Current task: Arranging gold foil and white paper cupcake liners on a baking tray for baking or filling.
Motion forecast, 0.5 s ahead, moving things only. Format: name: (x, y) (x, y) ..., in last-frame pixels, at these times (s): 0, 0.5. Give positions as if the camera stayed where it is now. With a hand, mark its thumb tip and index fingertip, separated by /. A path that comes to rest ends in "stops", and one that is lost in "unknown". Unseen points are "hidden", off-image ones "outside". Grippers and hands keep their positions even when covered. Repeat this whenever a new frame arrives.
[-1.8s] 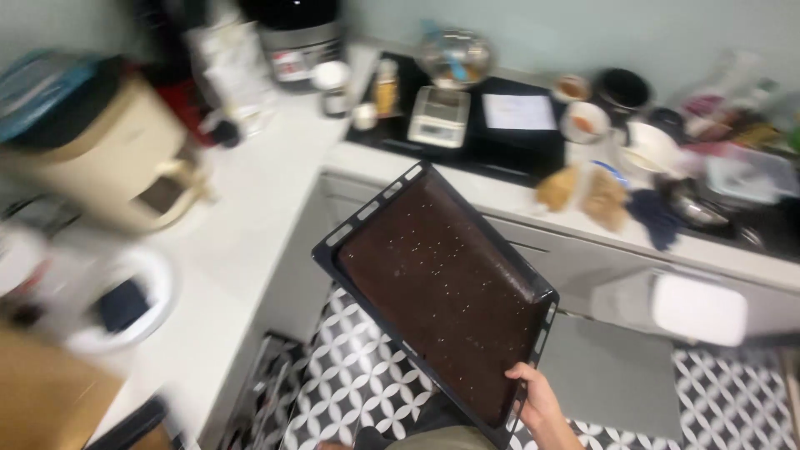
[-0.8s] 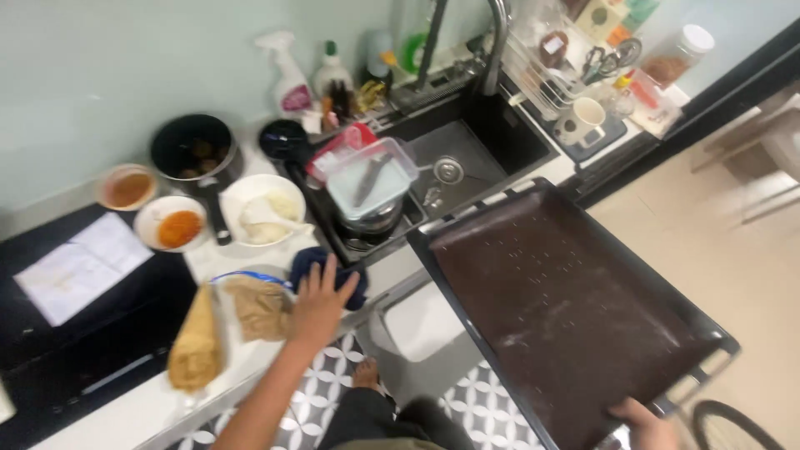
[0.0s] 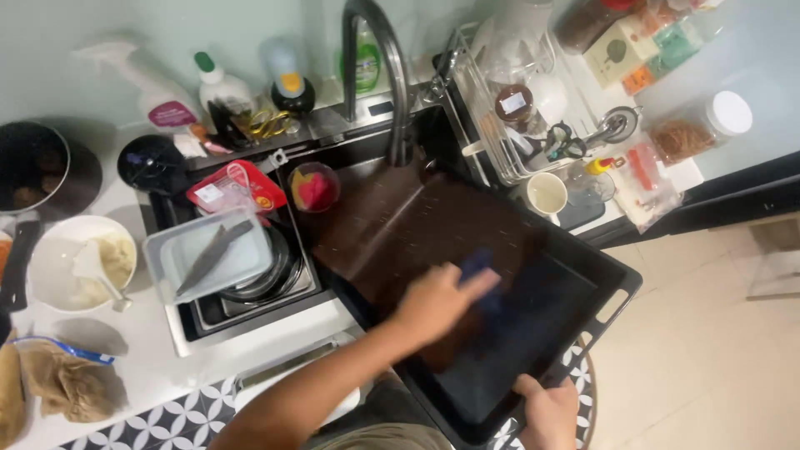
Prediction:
black baking tray with brown mat: (469, 294) (451, 280)
dark blue cloth: (481, 285) (528, 285)
left hand: (465, 299)/(494, 277) (512, 324)/(531, 301)
right hand: (518, 379)/(522, 353) (508, 346)/(509, 328)

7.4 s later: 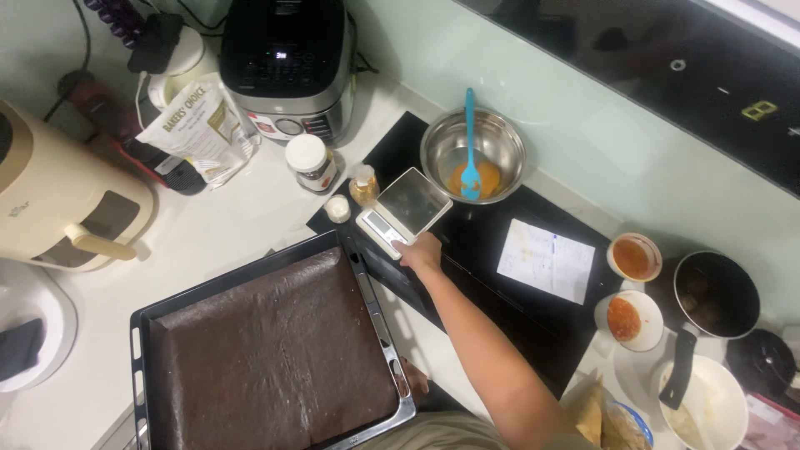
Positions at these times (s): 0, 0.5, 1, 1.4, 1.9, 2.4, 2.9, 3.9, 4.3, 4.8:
black baking tray with brown mat: hidden hidden (321, 309) (369, 311) (336, 300) (481, 351) (501, 330) (485, 298) stops
steel mixing bowl: (472, 155) (473, 162) (507, 312) (513, 341) (515, 333) hidden hidden hidden hidden hidden
blue silicone spatula: (470, 150) (468, 156) (499, 296) (508, 317) (523, 319) (549, 262) hidden hidden hidden hidden
plastic sleeve of gold foil liners: (362, 185) (362, 185) (362, 185) (362, 185) (362, 185) (362, 185) (362, 185) (363, 155) (472, 293) (476, 308)
right hand: (393, 243)/(404, 246) (484, 198)/(481, 196) (515, 369)/(512, 361) (542, 392)/(561, 398) (515, 308)/(530, 314) (597, 393)/(600, 399) (603, 362)/(604, 363) (507, 308)/(523, 299) (469, 289)/(481, 274) (457, 308)/(473, 279)

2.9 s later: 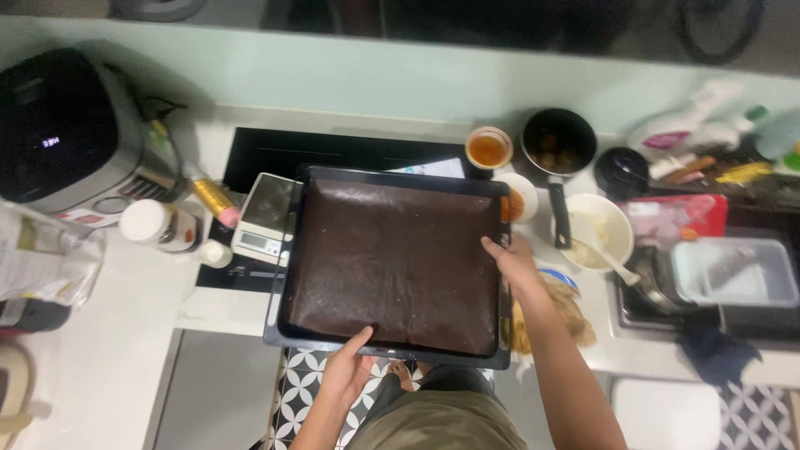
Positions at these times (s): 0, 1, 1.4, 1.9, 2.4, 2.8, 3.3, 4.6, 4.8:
black baking tray with brown mat: (394, 266) (359, 252) stops
plastic sleeve of gold foil liners: (214, 199) (167, 184) (334, 257) (338, 269) (340, 274) (338, 282) (340, 280) (341, 246) (340, 259)
left hand: (366, 330)/(374, 328) (187, 198)/(143, 178) (301, 291)/(300, 233) (308, 240)/(310, 235) (307, 252)/(323, 239) (324, 286)/(317, 277) (324, 285)/(316, 265) (261, 257)/(307, 258) (340, 304)/(329, 228)
right hand: (482, 239)/(486, 239) (372, 249)/(380, 234) (320, 257)/(325, 236) (310, 283)/(308, 248) (336, 266)/(331, 265) (333, 279)/(331, 265) (347, 266)/(347, 257) (371, 230)/(376, 224) (348, 248)/(352, 230)

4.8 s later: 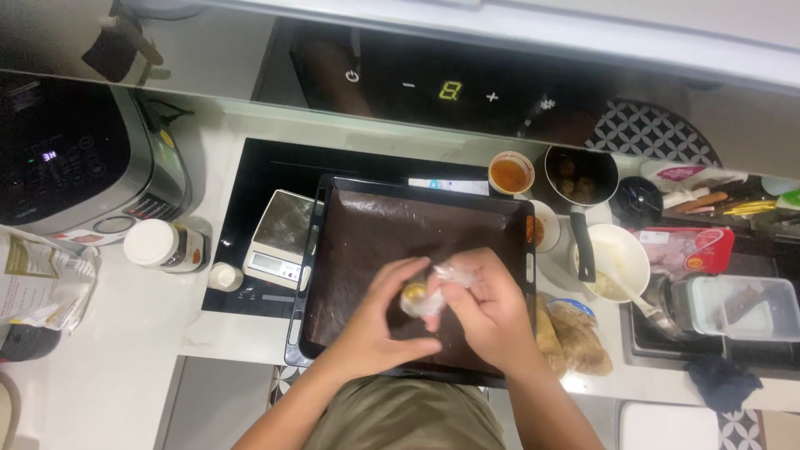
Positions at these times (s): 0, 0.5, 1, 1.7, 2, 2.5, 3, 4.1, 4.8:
plastic sleeve of gold foil liners: (422, 294) (420, 296) (421, 271) (411, 284) (410, 284) (412, 282) (404, 287) (234, 216) (222, 230)
stack of gold and pink liners: hidden hidden hidden hidden hidden hidden (430, 270) (450, 276) (448, 282)
left hand: (430, 343)/(420, 265) (429, 297)/(417, 257) (422, 312)/(412, 254) (416, 308)/(403, 250) (427, 297)/(412, 252) (418, 300)/(418, 266) (422, 302)/(416, 264) (237, 204)/(208, 205) (238, 283)/(210, 269)
right hand: (449, 290)/(451, 271) (427, 307)/(433, 234) (408, 300)/(413, 271) (409, 289)/(415, 260) (415, 291)/(413, 266) (407, 300)/(418, 266) (433, 300)/(439, 250) (447, 289)/(447, 259) (437, 294)/(448, 270)

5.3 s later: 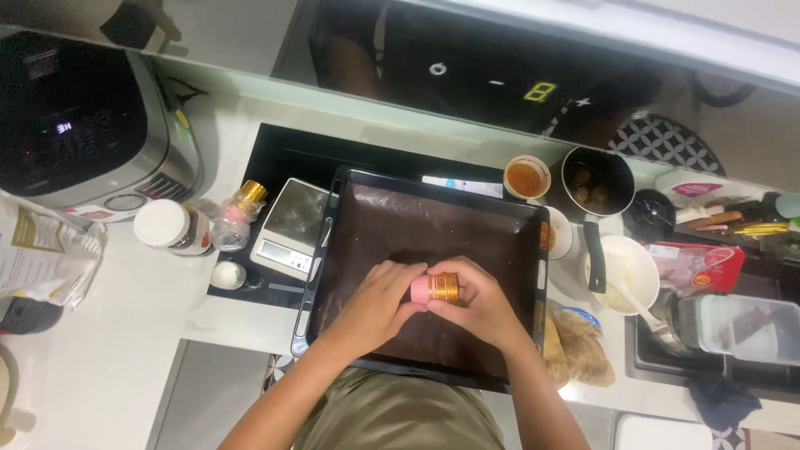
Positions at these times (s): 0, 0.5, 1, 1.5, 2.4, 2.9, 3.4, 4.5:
stack of gold and pink liners: (436, 289) (453, 267) (446, 266) (424, 281) (441, 278) (445, 283) (459, 267) (474, 268)
gold foil liner: hidden hidden (395, 264) (370, 243) stops
gold foil liner: hidden hidden hidden hidden (405, 290) (376, 275) stops
left hand: (422, 309)/(425, 264) (391, 236)/(386, 219) (398, 273)/(409, 250) (418, 306)/(418, 258) (416, 303)/(417, 273) (443, 307)/(440, 264) (428, 269)/(412, 245) (471, 292)/(478, 250)
right hand: (431, 306)/(431, 274) (446, 285)/(454, 254) (439, 278)/(444, 253) (422, 294)/(419, 267) (443, 293)/(441, 267) (449, 296)/(445, 269) (458, 280)/(462, 254) (473, 280)/(475, 257)

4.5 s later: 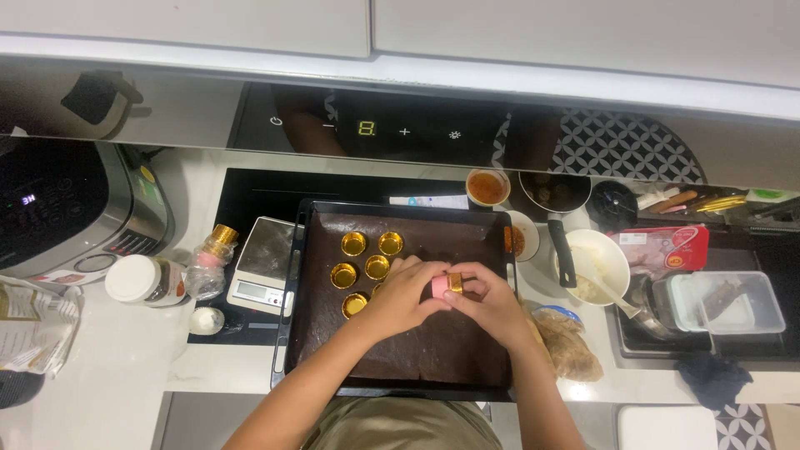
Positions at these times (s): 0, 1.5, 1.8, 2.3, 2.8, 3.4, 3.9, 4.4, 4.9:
stack of gold and pink liners: (448, 285) (441, 301) (455, 296) (447, 300) (480, 277) (462, 282) (480, 269) (470, 272) (484, 276)
left hand: (446, 309)/(448, 267) (442, 327)/(441, 283) (423, 329)/(427, 307) (445, 319)/(444, 281) (439, 289)/(444, 269) (466, 305)/(465, 267) (450, 261)/(446, 246) (459, 282)/(466, 255) (467, 288)/(474, 261)
right hand: (448, 297)/(448, 274) (446, 314)/(442, 289) (455, 308)/(459, 281) (452, 311)/(447, 286) (481, 285)/(486, 265) (467, 293)/(467, 270) (481, 280)/(485, 258) (472, 283)/(476, 261) (488, 285)/(492, 263)

